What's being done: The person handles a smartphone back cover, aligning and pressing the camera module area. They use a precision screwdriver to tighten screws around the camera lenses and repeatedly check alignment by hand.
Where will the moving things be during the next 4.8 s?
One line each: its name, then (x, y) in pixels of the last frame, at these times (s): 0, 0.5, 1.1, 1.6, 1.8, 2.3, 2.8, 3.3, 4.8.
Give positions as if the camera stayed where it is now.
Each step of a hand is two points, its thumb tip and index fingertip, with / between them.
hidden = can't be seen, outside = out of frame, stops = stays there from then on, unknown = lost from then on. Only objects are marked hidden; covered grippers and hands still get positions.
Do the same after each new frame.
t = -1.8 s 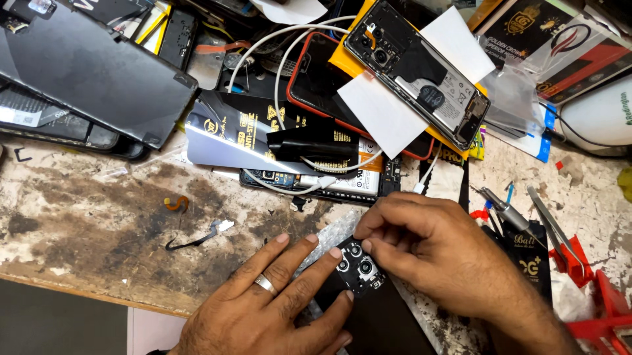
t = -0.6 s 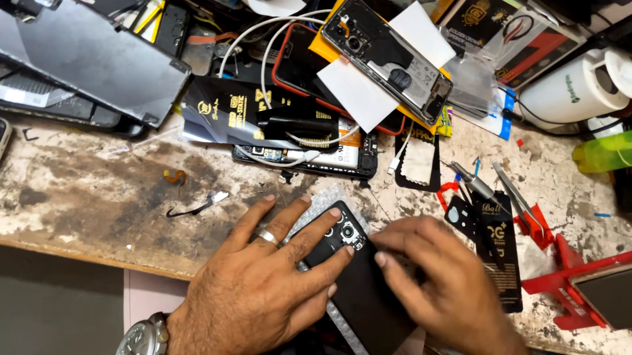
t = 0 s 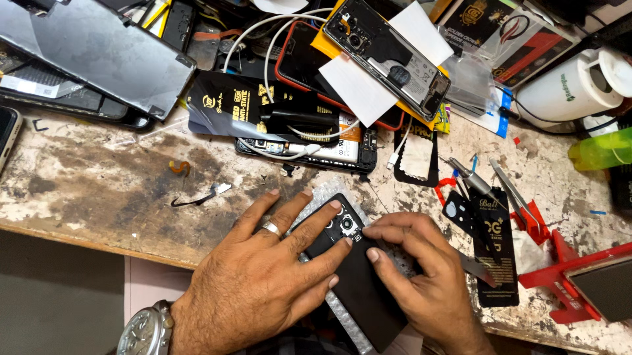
black smartphone with exposed camera module: (359, 275) (359, 276) (360, 275) (371, 280) (371, 271) (355, 307) (361, 316) (359, 316) (347, 332)
left hand: (329, 287)/(341, 244) (331, 288)/(344, 243) (332, 288)/(345, 244) (339, 300)/(348, 227) (342, 285)/(311, 186) (361, 293)/(348, 239) (367, 301)/(358, 248) (361, 323)/(350, 257) (358, 298)/(353, 250)
right hand: (373, 256)/(370, 234) (374, 261)/(368, 234) (370, 256)/(373, 228) (375, 255)/(376, 222) (395, 257)/(397, 224) (393, 280)/(392, 247) (393, 277)/(394, 256) (397, 270)/(394, 252) (390, 285)/(385, 279)

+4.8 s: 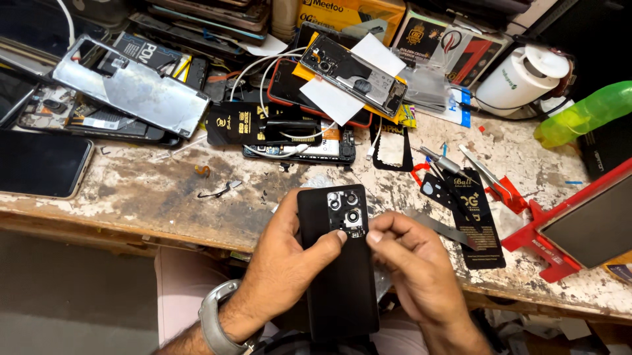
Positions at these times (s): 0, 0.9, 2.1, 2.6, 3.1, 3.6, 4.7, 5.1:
black smartphone with exposed camera module: (338, 264) (270, 282) (210, 290) (224, 286) (276, 281) (284, 285) (297, 277) (290, 283)
black adhesive strip with white end: (220, 191) (220, 191) hidden (266, 155) (318, 209) (295, 290) (316, 256) (314, 257)
orange tape scrap: (202, 171) (202, 171) hidden (254, 129) hidden hidden hidden hidden
left hand: (342, 234)/(335, 202) (261, 256)/(252, 221) (196, 262)/(188, 234) (213, 259)/(207, 225) (272, 250)/(264, 221) (279, 254)/(278, 223) (288, 255)/(289, 235) (293, 258)/(287, 240)
right hand: (374, 237)/(370, 234) (345, 223)/(342, 213) (229, 170)/(231, 163) (277, 160)/(274, 160) (329, 227)/(328, 218) (312, 257)/(307, 248) (319, 253)/(327, 239) (315, 257)/(324, 231)

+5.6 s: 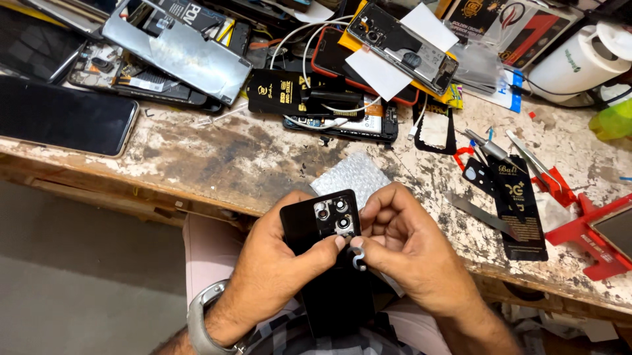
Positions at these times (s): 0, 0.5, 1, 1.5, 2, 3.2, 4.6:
black smartphone with exposed camera module: (330, 270) (337, 273) (331, 268) (330, 260) (336, 263) (306, 273) (332, 289)
black adhesive strip with white end: (357, 258) (357, 255) (359, 259) (353, 248) (347, 273) hidden hidden
left hand: (337, 244)/(328, 228) (341, 244)/(334, 231) (338, 240)/(330, 226) (334, 232)/(326, 219) (332, 225)/(331, 212) (296, 236)/(300, 220) (338, 238)/(335, 233)
right hand: (357, 244)/(366, 217) (358, 244)/(363, 214) (356, 243)/(369, 210) (358, 248)/(352, 227) (363, 244)/(368, 235) (468, 164)/(471, 158) (361, 231)/(355, 224)

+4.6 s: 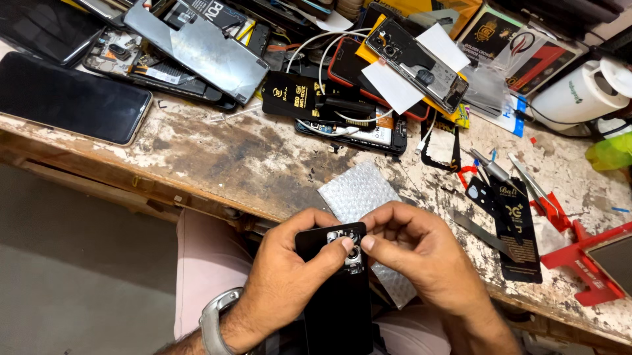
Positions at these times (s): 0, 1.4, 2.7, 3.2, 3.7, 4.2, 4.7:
black smartphone with exposed camera module: (338, 296) (347, 287) (346, 279) (346, 286) (344, 290) (361, 274) (383, 229)
left hand: (347, 245)/(344, 240) (353, 239)/(356, 227) (346, 241)/(347, 219) (348, 255)/(353, 231) (341, 247)/(343, 236) (349, 237)/(350, 228) (350, 209)/(351, 186)
right hand: (369, 240)/(363, 233) (368, 240)/(369, 235) (373, 239)/(375, 238) (360, 248)/(363, 233) (357, 254)/(361, 240) (369, 246)/(377, 222) (382, 201)/(391, 184)

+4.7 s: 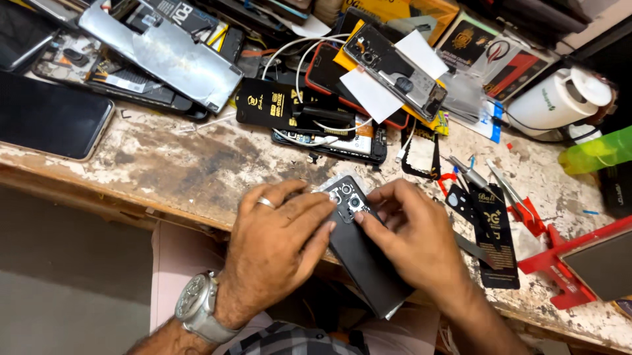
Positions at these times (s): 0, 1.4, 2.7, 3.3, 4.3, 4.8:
black smartphone with exposed camera module: (363, 247) (360, 235) (360, 232) (367, 232) stops
silver precision screwdriver: (474, 177) (474, 177) (474, 177) (474, 177) (467, 171) (422, 164)
left hand: (329, 229)/(330, 204) (332, 225)/(328, 204) (332, 230)/(321, 207) (330, 236)/(323, 223) (310, 261)/(304, 256) (270, 252)/(265, 245)
right hand: (363, 216)/(372, 198) (378, 237)/(358, 207) (341, 259)/(362, 199) (352, 254)/(356, 213) (478, 178)/(483, 168) (390, 179)/(423, 145)

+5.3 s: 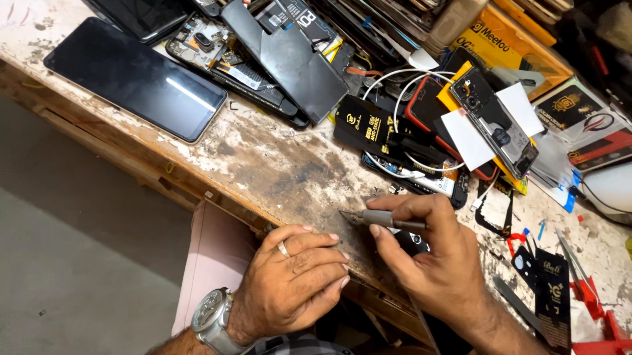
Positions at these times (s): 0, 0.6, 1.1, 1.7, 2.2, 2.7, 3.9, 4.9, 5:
black smartphone with exposed camera module: (417, 247) (417, 247) (417, 247) (417, 247) (417, 247) (417, 247) (448, 276) (443, 279) (443, 280)
silver precision screwdriver: (387, 219) (470, 276) (468, 287) (464, 304) (463, 312) (466, 310) (486, 262) (461, 251) (468, 253)
left hand: (343, 280)/(343, 270) (391, 260)/(394, 240) (402, 267)/(404, 255) (399, 280)/(403, 267) (399, 285)/(408, 270) (402, 282)/(410, 265) (426, 295)/(426, 255) stops
right hand: (379, 232)/(403, 214) (456, 282)/(504, 273) (457, 292)/(496, 286) (449, 309)/(490, 309) (445, 318)/(486, 316) (447, 318)/(489, 315) (477, 272)/(507, 261) (479, 270)/(495, 256) (474, 271)/(490, 255)

